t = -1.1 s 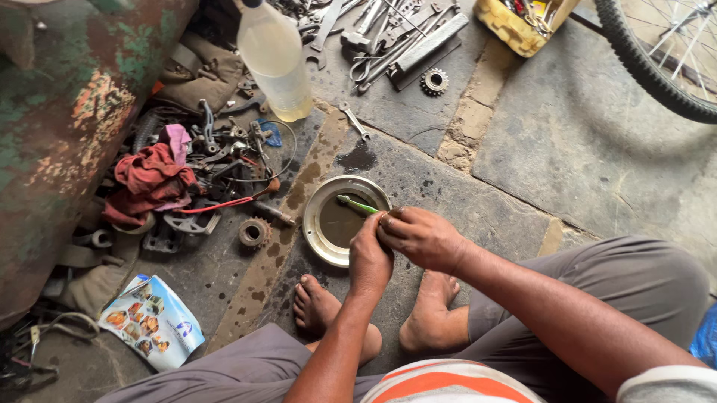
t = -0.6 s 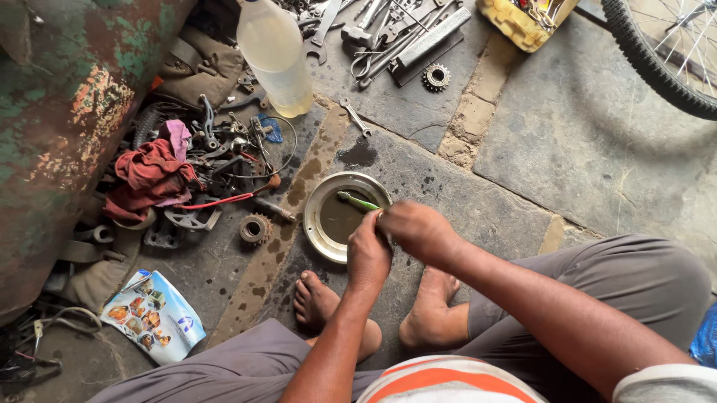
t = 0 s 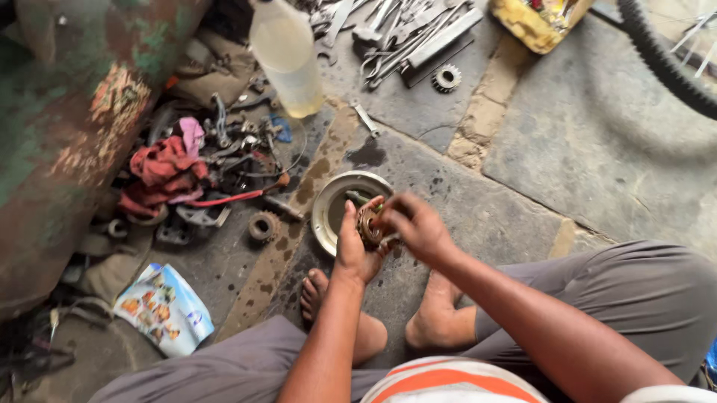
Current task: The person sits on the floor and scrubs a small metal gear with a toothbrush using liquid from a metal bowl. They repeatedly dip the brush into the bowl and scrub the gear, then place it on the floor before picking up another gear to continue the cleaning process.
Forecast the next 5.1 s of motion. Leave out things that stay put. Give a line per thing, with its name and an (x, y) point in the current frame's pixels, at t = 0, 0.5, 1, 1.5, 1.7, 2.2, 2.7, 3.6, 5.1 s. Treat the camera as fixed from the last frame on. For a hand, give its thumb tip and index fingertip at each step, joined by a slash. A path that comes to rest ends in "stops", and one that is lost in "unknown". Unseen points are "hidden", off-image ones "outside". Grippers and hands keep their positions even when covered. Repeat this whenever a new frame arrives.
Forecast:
small toothed metal freewheel gear: (371, 225) (342, 225) (367, 225) (374, 224) (374, 230) (375, 237) (376, 240) (384, 212) (385, 218)
left hand: (346, 205)/(379, 200) (317, 214)/(337, 205) (347, 208)/(372, 206) (355, 205)/(384, 205) (368, 213)/(385, 207) (371, 215)/(386, 209) (376, 217)/(389, 213) (388, 224)/(384, 200) (385, 217)/(385, 203)
right hand: (388, 214)/(387, 214) (363, 226)/(361, 221) (370, 217)/(367, 209) (382, 216)/(378, 210) (389, 248)/(370, 237) (388, 248)/(375, 238) (391, 249)/(376, 241) (401, 203)/(399, 197) (396, 221)/(385, 213)

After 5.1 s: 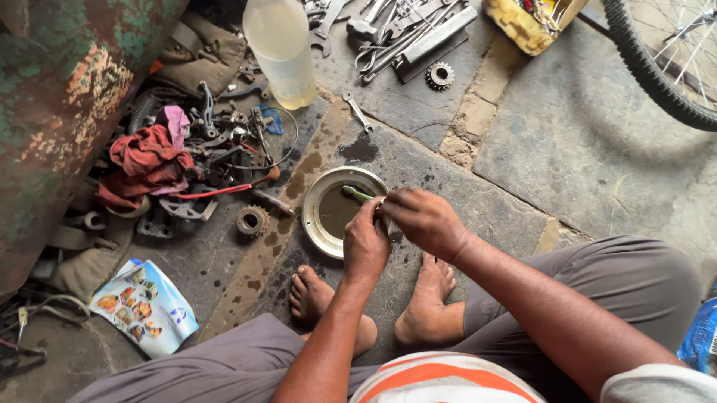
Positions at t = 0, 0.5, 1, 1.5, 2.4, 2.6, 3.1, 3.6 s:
right hand: (394, 217)/(383, 209) (395, 219)/(382, 209) (394, 220)/(383, 211) (390, 221)/(389, 211) (391, 207)/(387, 201) (393, 231)/(379, 224) (398, 234)/(383, 225) (395, 228)/(383, 216)

